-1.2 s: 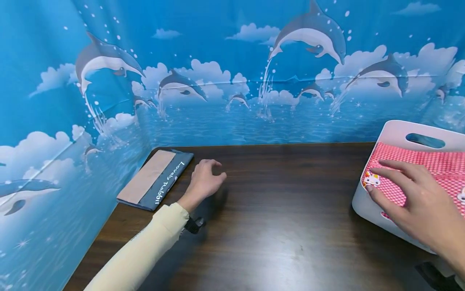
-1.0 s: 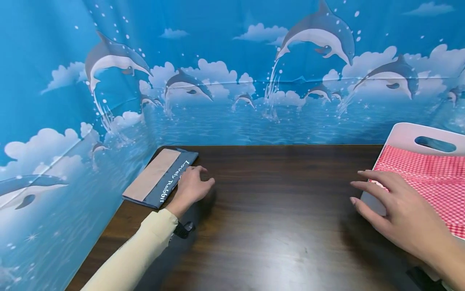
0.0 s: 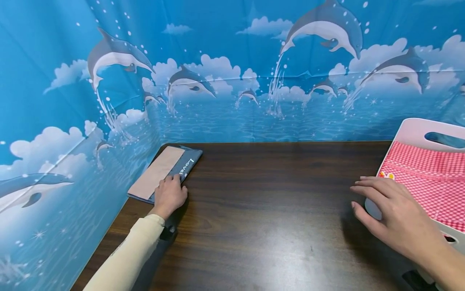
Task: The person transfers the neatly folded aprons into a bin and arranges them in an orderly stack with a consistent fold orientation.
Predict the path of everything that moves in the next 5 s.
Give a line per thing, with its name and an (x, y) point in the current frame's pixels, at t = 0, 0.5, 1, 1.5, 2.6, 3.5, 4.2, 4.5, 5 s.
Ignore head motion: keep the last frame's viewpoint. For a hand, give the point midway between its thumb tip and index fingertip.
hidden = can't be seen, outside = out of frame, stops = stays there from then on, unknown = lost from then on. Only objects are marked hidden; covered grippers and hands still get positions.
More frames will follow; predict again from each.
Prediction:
folded blue and beige apron: (166, 173) (169, 174) (182, 176) (196, 180) (246, 194) (250, 199) (252, 200) (257, 203) (274, 210)
left hand: (176, 182) (178, 184) (193, 187) (210, 192) (263, 214) (230, 199) (232, 205) (238, 213) (251, 222)
right hand: (345, 198) (347, 198) (346, 197) (345, 196) (346, 198) (269, 205) (257, 219) (268, 222) (291, 232)

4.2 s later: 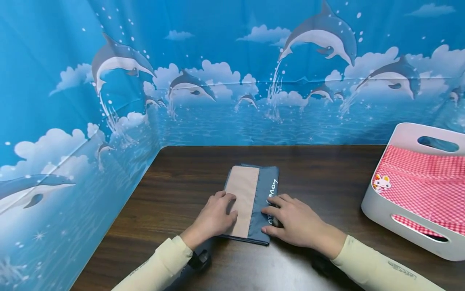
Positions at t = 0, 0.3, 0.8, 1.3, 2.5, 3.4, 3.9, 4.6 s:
folded blue and beige apron: (251, 201) (257, 204) (274, 211) (275, 212) (283, 214) (284, 212) (282, 211) (281, 210)
left hand: (231, 207) (237, 214) (250, 223) (248, 216) (257, 211) (258, 206) (258, 202) (257, 207)
right hand: (256, 220) (267, 223) (289, 233) (289, 232) (301, 203) (298, 206) (294, 210) (292, 213)

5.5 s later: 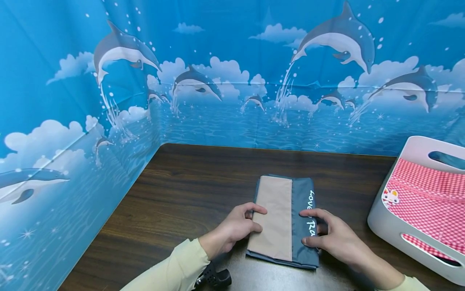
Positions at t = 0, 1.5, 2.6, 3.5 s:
folded blue and beige apron: (284, 217) (285, 210) (287, 208) (291, 206)
left hand: (259, 222) (258, 214) (256, 209) (259, 208)
right hand: (295, 225) (297, 216) (300, 215) (304, 214)

